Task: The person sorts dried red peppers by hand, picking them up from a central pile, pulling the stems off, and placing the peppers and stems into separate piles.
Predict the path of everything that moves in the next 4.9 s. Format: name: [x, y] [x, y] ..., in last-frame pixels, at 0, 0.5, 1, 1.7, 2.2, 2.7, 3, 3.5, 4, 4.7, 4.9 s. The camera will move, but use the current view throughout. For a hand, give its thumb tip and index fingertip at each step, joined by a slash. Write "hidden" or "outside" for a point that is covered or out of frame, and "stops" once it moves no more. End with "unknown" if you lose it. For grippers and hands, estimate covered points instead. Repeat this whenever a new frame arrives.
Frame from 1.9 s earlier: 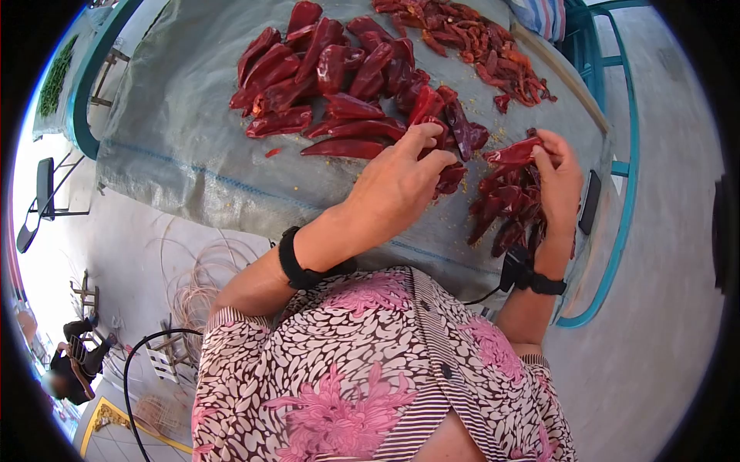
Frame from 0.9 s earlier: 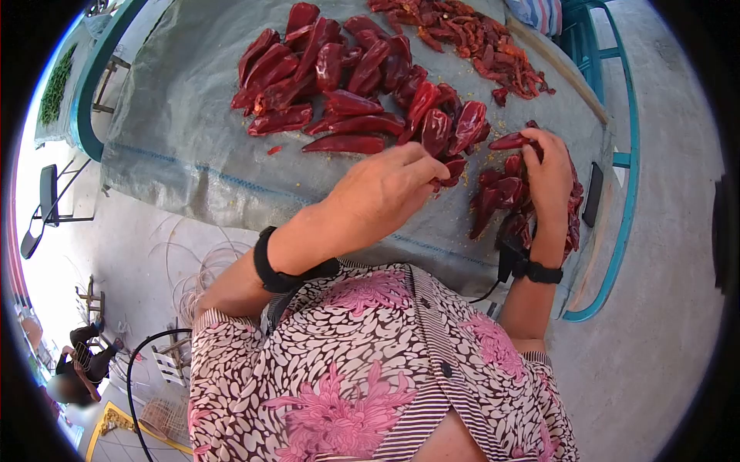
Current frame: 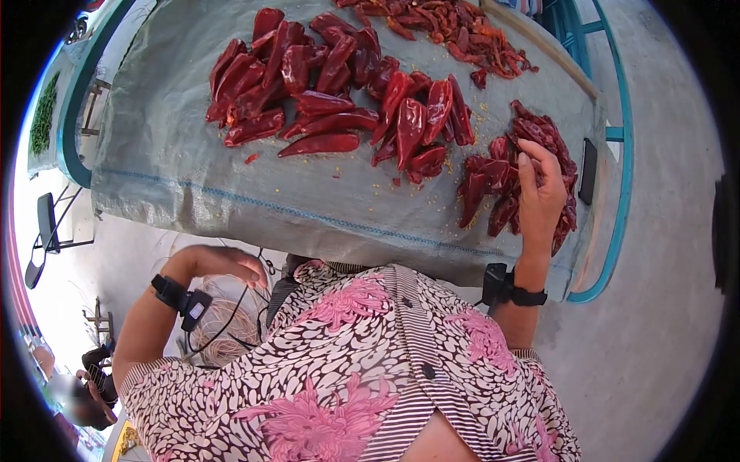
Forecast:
wide glossy dried pepper: [410, 127] [410, 127] [410, 127] [410, 127] [410, 127] [404, 128] [379, 118] stops
long bright red dried pepper: hidden hidden hidden hidden hidden hidden [476, 183] [461, 164] [435, 122] [414, 104] [414, 104]
dark red dried pepper: hidden hidden hidden hidden hidden hidden hidden hidden [464, 165] [467, 171] [435, 172]
slim dark red dried pepper: hidden hidden hidden hidden [534, 236] [534, 236] [534, 236] [534, 236] [534, 236] [534, 236] [520, 222]
left hand: [257, 284]/[265, 286] [285, 354]/[292, 333] [281, 354]/[286, 336] [252, 314]/[249, 316] [392, 228]/[398, 204] [392, 154]/[394, 124] [422, 174]/[436, 138] [456, 193]/[461, 166] [420, 132]/[414, 125] [452, 170]/[465, 155] [429, 134]/[441, 111]
right hand: [522, 157]/[523, 144] [534, 168]/[534, 157] [506, 186]/[506, 175] [496, 186]/[516, 155] [495, 181]/[499, 161] [484, 176]/[487, 150] [504, 165]/[501, 154] [486, 188]/[489, 163] [472, 184]/[479, 159] [475, 193]/[478, 169] [478, 218]/[479, 197]

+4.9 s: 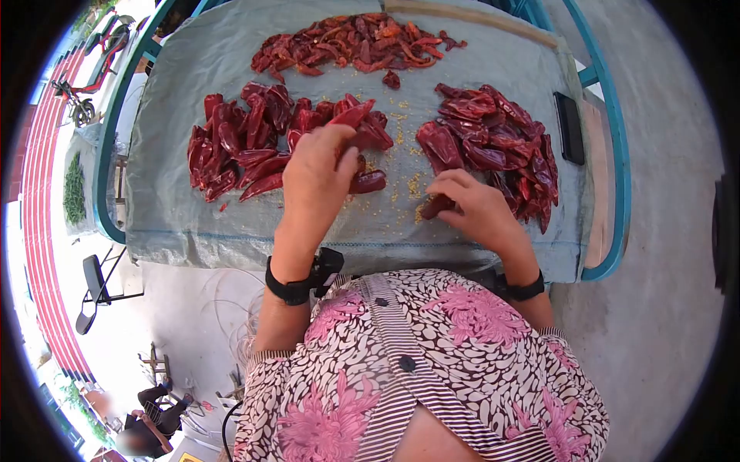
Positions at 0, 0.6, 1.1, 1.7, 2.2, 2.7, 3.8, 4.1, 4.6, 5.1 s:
slim dark red dried pepper: [437, 206] [390, 185] [363, 142] hidden hidden hidden hidden hidden hidden hidden
broad dark red dried pepper: [437, 146] [437, 146] [430, 147] [387, 166] [397, 174] [386, 178] hidden hidden hidden hidden
red dried pepper: hidden hidden hidden [419, 146] [428, 146] [443, 157] stops
tapered red dried pepper: hidden hidden hidden hidden hidden hidden [435, 183] [414, 174] [421, 190] [421, 190]
plump glossy dried pepper: hidden hidden hidden hidden hidden hidden hidden hidden [470, 135] [398, 145]
left hand: [351, 150]/[352, 127] [405, 184]/[409, 150] [374, 165]/[364, 148] [396, 174]/[393, 143] [393, 179]/[395, 142] [360, 160]/[374, 138] [410, 193]/[414, 170] [390, 183]/[386, 168] [397, 182]/[386, 150] [383, 170]/[371, 127]
right hand: [442, 211]/[436, 191] [428, 198]/[414, 195] [444, 172]/[444, 142] [428, 169]/[431, 144] [428, 164]/[430, 138] [483, 168]/[480, 143] [437, 197]/[425, 176] [470, 146]/[472, 118] [472, 150]/[473, 124] [478, 173]/[473, 135]

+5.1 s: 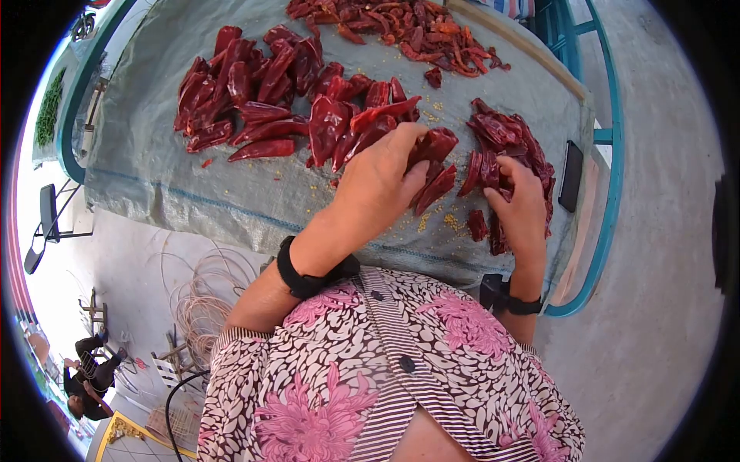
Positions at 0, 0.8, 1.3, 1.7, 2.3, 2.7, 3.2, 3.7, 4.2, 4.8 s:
plump glossy dried pepper: [432, 144] [434, 128] [434, 128] [434, 128] [434, 128] [434, 128] hidden hidden hidden hidden
broad dark red dried pepper: [490, 170] [463, 174] [457, 174] [442, 159] [440, 167] [440, 167] [440, 167] hidden hidden hidden
slim dark red dried pepper: hidden hidden hidden hidden hidden [467, 166] [474, 131] [455, 133] stops
left hand: [419, 168]/[424, 121] [429, 181]/[448, 165] [444, 188]/[456, 163] [424, 158]/[440, 125] [421, 151]/[440, 141] [447, 169]/[476, 143] [420, 141]/[441, 111] [428, 170]/[447, 143] [443, 189]/[461, 159] [436, 163]/[445, 134]
right hand: [493, 193]/[502, 158] [477, 184]/[473, 157] [465, 191]/[470, 168] [466, 177]/[481, 156] [486, 142]/[496, 120] [464, 177]/[467, 148] [493, 149]/[486, 132] [503, 146]/[519, 127] [476, 186]/[481, 149] [507, 132]/[508, 118]

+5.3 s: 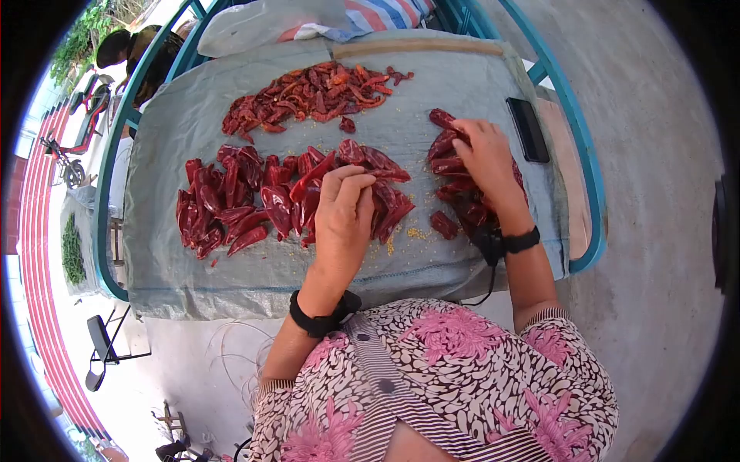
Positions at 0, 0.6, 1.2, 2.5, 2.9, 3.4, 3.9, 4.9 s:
long red dried pepper: [445, 120] [429, 129] [421, 153] [404, 177] stops
left hand: [367, 190]/[371, 176] [394, 230]/[404, 214] [398, 216]/[408, 196] [395, 186]/[394, 150] [389, 186]/[392, 163] [414, 214]/[424, 192] [388, 188]/[396, 164] [413, 234]/[434, 226]
right hand: [454, 142]/[457, 124] [440, 143]/[444, 130] [434, 165]/[432, 148] [459, 171]/[465, 157] [444, 223]/[452, 202] [433, 230]/[442, 207] [464, 218]/[466, 195] [475, 237]/[489, 219]

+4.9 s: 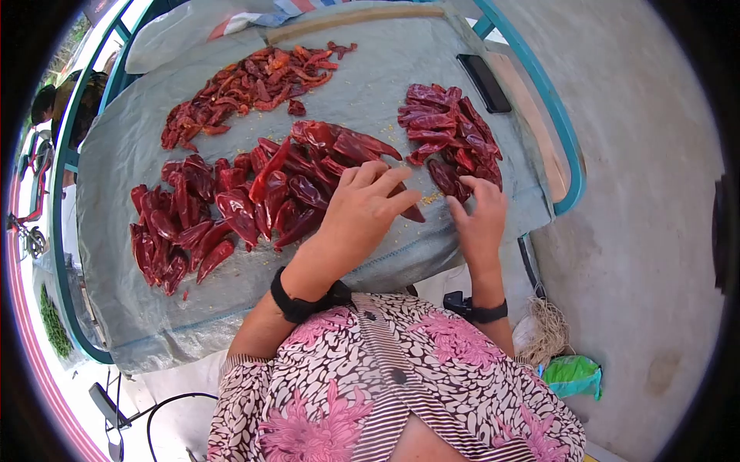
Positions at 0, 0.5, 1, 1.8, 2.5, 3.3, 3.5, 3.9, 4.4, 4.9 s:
dark red dried pepper: [445, 179] [442, 186] [417, 166] [373, 135] stops
tapered red dried pepper: hidden hidden hidden [405, 180] [396, 162] [417, 188] stops
small red dried pepper: hidden hidden hidden hidden hidden hidden [400, 126] [403, 110] [377, 127] [389, 105]
left hand: [391, 210]/[412, 196] [399, 196]/[416, 173] [359, 164]/[360, 131] [393, 194]/[403, 166] [382, 185]/[383, 136] [378, 184]/[388, 149] [376, 183]/[386, 151] [380, 188]/[392, 159] [382, 186]/[385, 152] [379, 187]/[388, 161]
right hand: [454, 200]/[465, 178] [445, 201]/[448, 186] [438, 171]/[432, 150] [419, 185]/[426, 158] [414, 171]/[411, 159] [425, 126]/[423, 106] [422, 119]/[413, 100] [422, 125]/[418, 105] [396, 160]/[394, 144] [454, 149]/[463, 130]

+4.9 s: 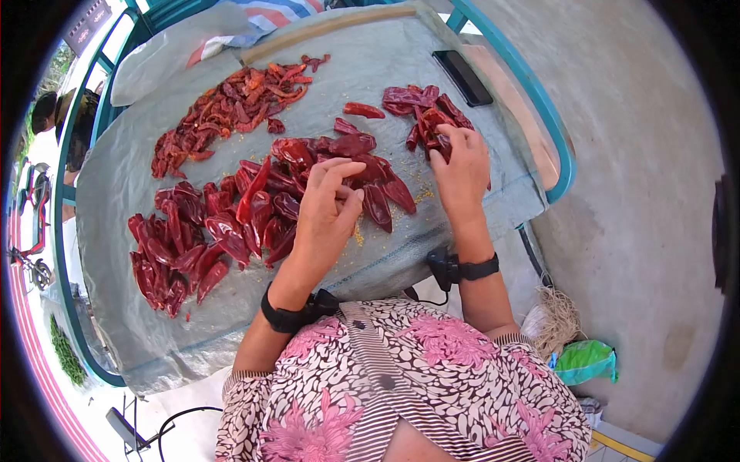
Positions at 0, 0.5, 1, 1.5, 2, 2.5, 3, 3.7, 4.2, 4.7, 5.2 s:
wide bright red dried pepper: [435, 129] [420, 142] [403, 183] stops
red dried pepper: hidden hidden hidden [450, 174] [449, 172] [387, 212] [362, 178] hidden hidden hidden hidden
red dried pepper: hidden hidden hidden hidden hidden hidden [416, 145] [398, 128] [366, 157] [321, 164] [321, 164]
left hand: [358, 196]/[363, 169] [362, 194]/[370, 172] [364, 199]/[375, 180] [357, 198]/[368, 179] [364, 209]/[375, 190] [386, 217]/[383, 196] [357, 194]/[348, 163] [351, 191]/[348, 161] [368, 165]/[366, 150] [389, 191]/[396, 166] [384, 203]/[388, 176]
right hand: [433, 148]/[441, 128] [435, 164]/[439, 148] [463, 158]/[463, 144] [464, 187]/[471, 168] [451, 181]/[457, 167] [398, 216]/[394, 200] [422, 148]/[419, 141] [405, 128]/[396, 120] [395, 167]/[388, 150] [397, 130]/[392, 110] [396, 110]/[390, 105]

